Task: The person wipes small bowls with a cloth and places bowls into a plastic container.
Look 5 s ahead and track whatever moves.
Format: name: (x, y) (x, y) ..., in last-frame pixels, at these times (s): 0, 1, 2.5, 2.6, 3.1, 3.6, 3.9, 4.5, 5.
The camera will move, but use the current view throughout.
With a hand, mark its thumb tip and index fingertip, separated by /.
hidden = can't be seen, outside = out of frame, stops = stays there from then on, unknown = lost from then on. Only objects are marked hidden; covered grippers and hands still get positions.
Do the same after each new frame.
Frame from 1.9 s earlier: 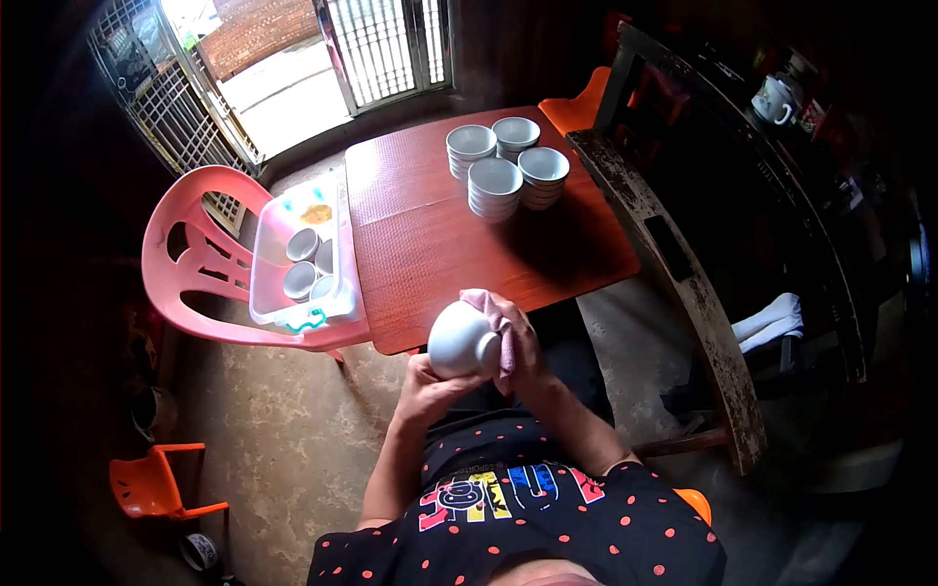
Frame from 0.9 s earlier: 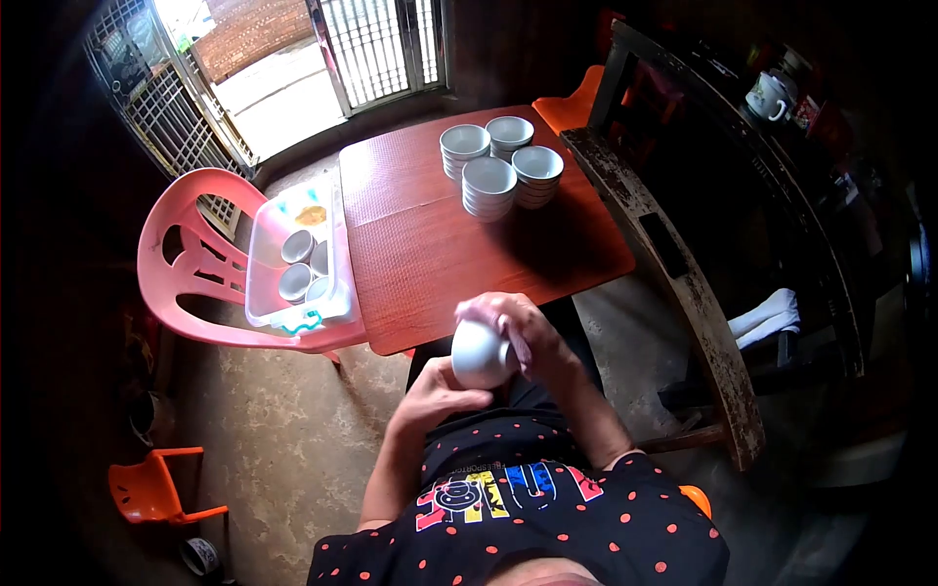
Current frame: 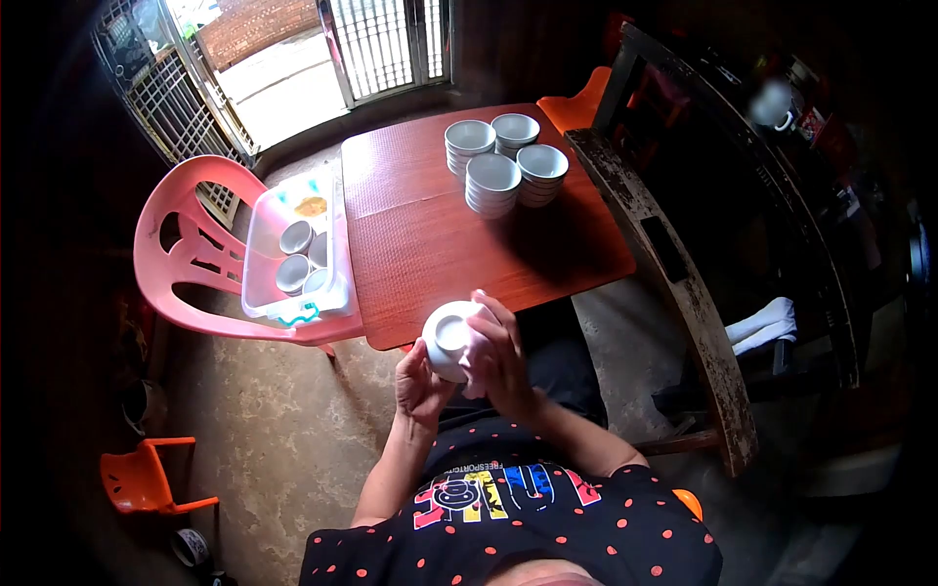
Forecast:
small white bowl: (454, 338) (465, 350) (461, 337) (461, 334) (466, 351) (451, 330) (463, 336) (427, 354) (419, 345)
pink cloth: (478, 356) (483, 327) (482, 309) (488, 320) (473, 320) (484, 302) (493, 351) (454, 342) (425, 370)
left hand: (412, 340)/(444, 324) (446, 364)/(467, 333) (474, 372)/(477, 350) (475, 374)/(480, 352) (464, 379)/(475, 347) (403, 330)/(435, 310) (431, 330)/(447, 306) (406, 320)/(443, 319) (394, 327)/(419, 312)
right hand: (470, 349)/(472, 319) (475, 300)/(454, 313) (470, 333)/(466, 303) (476, 327)/(479, 294) (484, 303)/(454, 316) (481, 310)/(476, 290) (500, 296)/(475, 310) (436, 403)/(418, 352) (424, 396)/(407, 373)

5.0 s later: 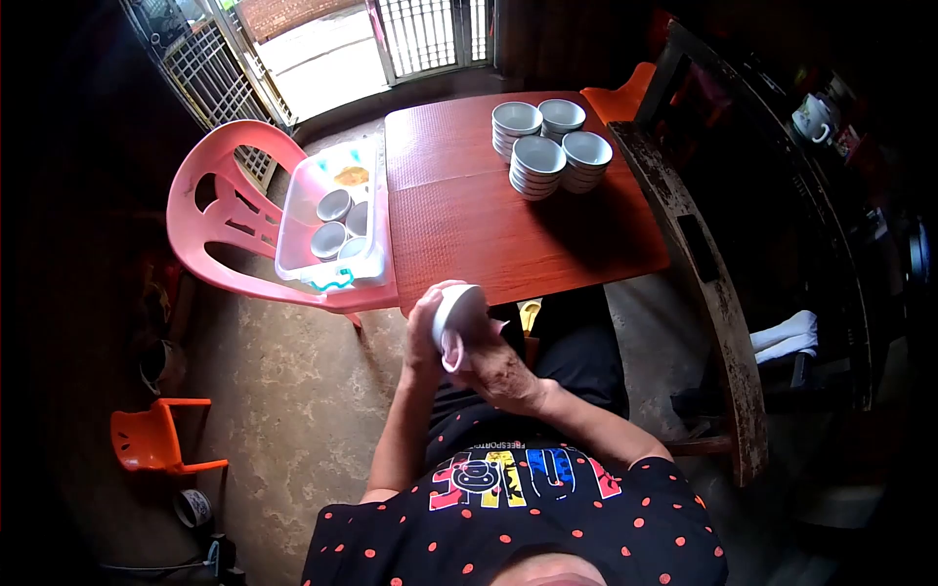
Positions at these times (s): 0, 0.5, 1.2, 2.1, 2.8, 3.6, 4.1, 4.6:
small white bowl: (459, 315) (453, 318) (463, 317) (459, 318) (460, 322) (468, 311) (485, 309) (490, 299)
pink cloth: (462, 340) (477, 324) (479, 308) (466, 342) (469, 343) (485, 332) (503, 327) (517, 315)
left hand: (435, 295)/(460, 282) (422, 296)/(449, 281) (458, 308)/(457, 280) (452, 305)/(463, 284) (463, 313)/(468, 292) (439, 290)/(477, 280) (468, 308)/(486, 289) (491, 321)/(492, 287)
right hand: (458, 367)/(444, 342) (466, 354)/(456, 339) (483, 319)/(469, 313) (469, 344)/(464, 330) (467, 359)/(463, 340) (486, 345)/(479, 326) (502, 332)/(492, 318) (524, 317)/(514, 305)

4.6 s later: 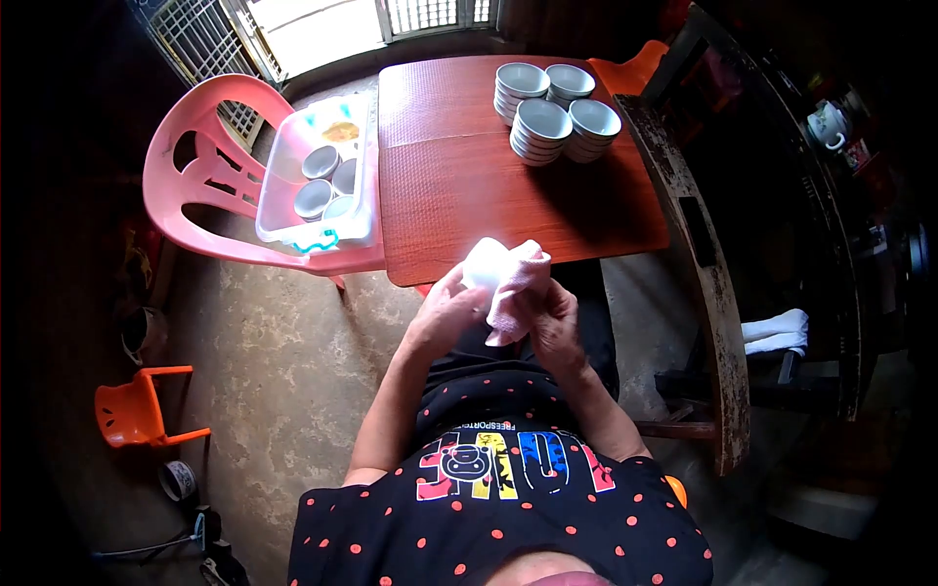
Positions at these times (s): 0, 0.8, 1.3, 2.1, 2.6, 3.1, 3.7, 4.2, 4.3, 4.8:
small white bowl: (488, 270) hidden hidden hidden (524, 304) (517, 271) (425, 233) (413, 220) (418, 227) (523, 219)
pink cloth: (517, 289) hidden hidden hidden (532, 265) (539, 240) (419, 205) (430, 200) (425, 195) (553, 237)
left hand: (488, 293)/(489, 255) (501, 319)/(495, 275) (498, 329)/(500, 306) (506, 330)/(510, 314) (511, 321)/(526, 296) (506, 282)/(515, 258) (427, 261)/(438, 243) (411, 256)/(426, 242) (406, 243)/(429, 231) (517, 203)/(526, 202)
right hand: (524, 292)/(514, 278) (504, 320)/(509, 282) (503, 302)/(504, 271) (512, 294)/(510, 265) (566, 280)/(522, 247) (551, 259)/(532, 236) (414, 250)/(412, 222) (431, 175)/(409, 191) (426, 167)/(409, 189) (562, 231)/(546, 225)

